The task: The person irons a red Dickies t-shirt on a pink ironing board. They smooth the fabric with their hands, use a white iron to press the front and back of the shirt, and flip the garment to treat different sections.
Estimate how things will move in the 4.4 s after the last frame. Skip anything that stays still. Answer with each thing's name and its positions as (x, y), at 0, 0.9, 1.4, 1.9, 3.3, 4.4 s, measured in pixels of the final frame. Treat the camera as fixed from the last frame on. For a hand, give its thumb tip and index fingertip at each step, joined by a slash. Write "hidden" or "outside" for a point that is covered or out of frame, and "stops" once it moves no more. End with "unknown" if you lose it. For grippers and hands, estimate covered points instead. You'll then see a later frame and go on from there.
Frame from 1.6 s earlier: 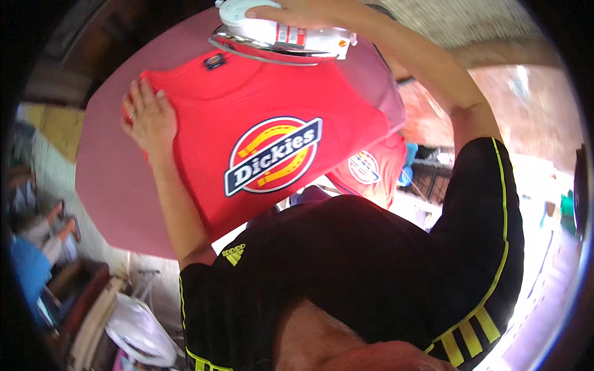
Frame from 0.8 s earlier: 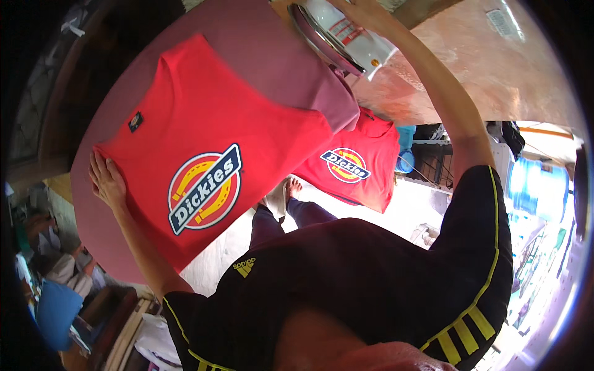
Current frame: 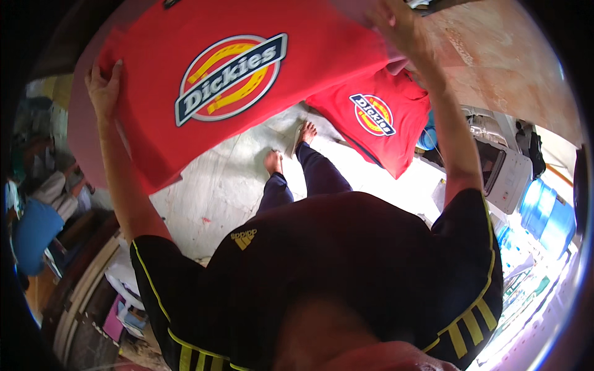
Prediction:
red Dickies sleeveless shirt: (232, 79) (229, 103) (331, 212) (414, 229) (389, 108) (366, 119)
left hand: (119, 64)/(102, 60) (158, 186)/(160, 186) (118, 252)/(112, 244) (256, 137)/(261, 118) (320, 68)/(312, 59) (293, 90)/(285, 79)
right hand: (372, 8)/outside (387, 46)/(395, 48) (479, 169)/(480, 164) (483, 233)/(498, 224) (423, 183)/(427, 179) (397, 184)/(398, 183)

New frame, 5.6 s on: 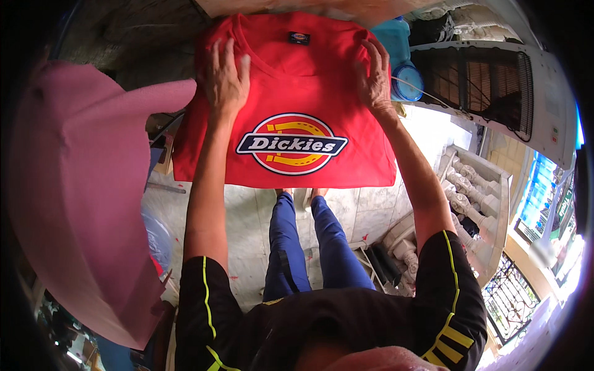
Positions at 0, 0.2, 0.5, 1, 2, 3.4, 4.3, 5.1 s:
red Dickies sleeveless shirt: (292, 116) (293, 116) (294, 120) (312, 131) (294, 129) (275, 144) (142, 333) (142, 333)
red Dickies sleeveless shirt: (155, 240) (155, 240) (155, 240) (155, 240) hidden hidden hidden (117, 293)
left hand: (248, 57)/(232, 39) (225, 34)/(210, 27) (220, 29)/(208, 23) (280, 89)/(254, 60) (215, 203)/(209, 198) (243, 262)/(238, 255) (230, 258)/(227, 253) (153, 272)/(156, 269)
right hand: (354, 61)/(363, 41) (365, 50)/(365, 37) (362, 43)/(362, 30) (357, 82)/(368, 62) (375, 170)/(382, 146) (292, 180)/(288, 156) (193, 273)/(170, 254) (90, 302)/(68, 278)

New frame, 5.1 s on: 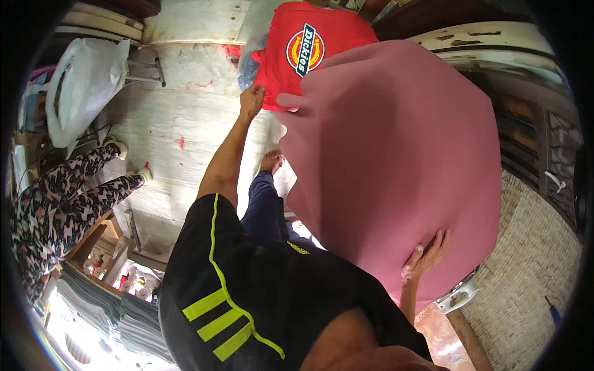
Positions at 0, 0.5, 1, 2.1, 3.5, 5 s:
red Dickies sleeveless shirt: (304, 46) (305, 51) (308, 49) (325, 370) (453, 209) (485, 280)
left hand: (265, 88)/(262, 87) (274, 86)/(262, 86) (278, 75)/(275, 85) outside (383, 191)/(403, 173) (400, 275)/(435, 291)
right hand: (419, 244)/(441, 228) (421, 245)/(443, 228) (421, 244)/(442, 228) (358, 345)/(376, 347) (441, 255)/(449, 252) (542, 284)/(548, 280)

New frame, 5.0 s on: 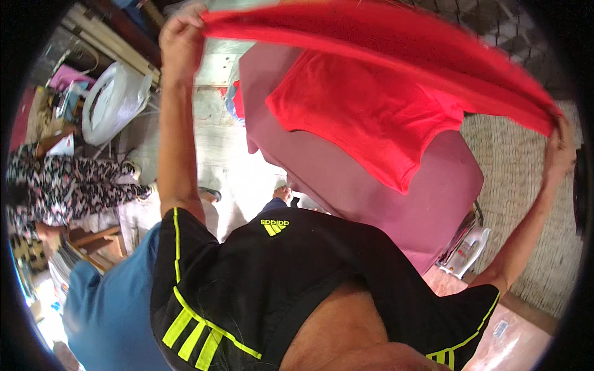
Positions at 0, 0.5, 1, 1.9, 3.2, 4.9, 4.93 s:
red Dickies sleeveless shirt: (381, 79) (303, 140) (156, 285) (195, 217) (245, 219) (152, 174) (166, 178)

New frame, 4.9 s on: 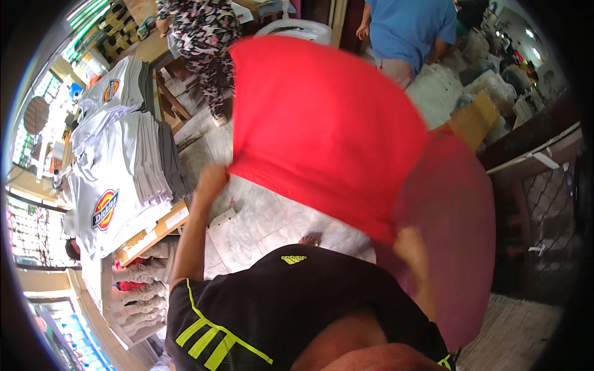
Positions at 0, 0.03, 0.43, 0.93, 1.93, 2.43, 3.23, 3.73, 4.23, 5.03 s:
red Dickies sleeveless shirt: (320, 130) (314, 145) (344, 203) (381, 116) (426, 127) (449, 250) (449, 285) (468, 286) (462, 308) (456, 256)
left hand: (213, 156)/(215, 150) (219, 178)/(220, 174) (213, 135)/(210, 141) (213, 24)/(215, 18) (475, 110)/(489, 97) (406, 311)/(418, 314) outside (461, 340)/(463, 346) (483, 342)/(484, 340) (493, 331)/(494, 327)
right hand: (423, 227)/(423, 221) (401, 244)/(399, 240) (449, 211)/(448, 215) (491, 95)/(494, 96) (570, 232)/(570, 226) (504, 287)/(505, 283) (520, 321)/(530, 323) (442, 361)/(450, 362) (407, 370)/outside (459, 340)/(468, 340)

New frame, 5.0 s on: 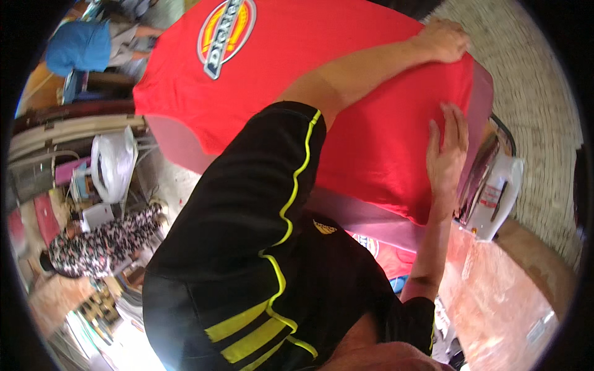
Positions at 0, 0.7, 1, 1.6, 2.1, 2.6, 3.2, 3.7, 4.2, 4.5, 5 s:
red Dickies sleeveless shirt: (311, 79) (279, 86) (279, 85) (270, 100) (301, 92) (316, 83) (309, 85) (299, 80) (303, 88) (323, 89) (331, 112)
left hand: (470, 56)/(466, 48) (187, 77)/(169, 74) (170, 70)/(162, 70) (242, 148)/(244, 139) (265, 136)/(264, 120) (321, 175)/(345, 164) (268, 80)/(232, 62) (194, 61)/(170, 58) (285, 34)/(281, 7) (295, 38)/(287, 8) (402, 95)/(414, 65)
right hand: (434, 127)/(445, 113) (438, 108)/(455, 90) (441, 106)/(456, 89) (358, 100)/(383, 79) (287, 159)/(310, 132) (420, 197)/(434, 194) (398, 84)/(424, 63) (382, 84)/(404, 63) (343, 32)/(366, 11) (428, 80)/(455, 67) (409, 110)/(438, 97)

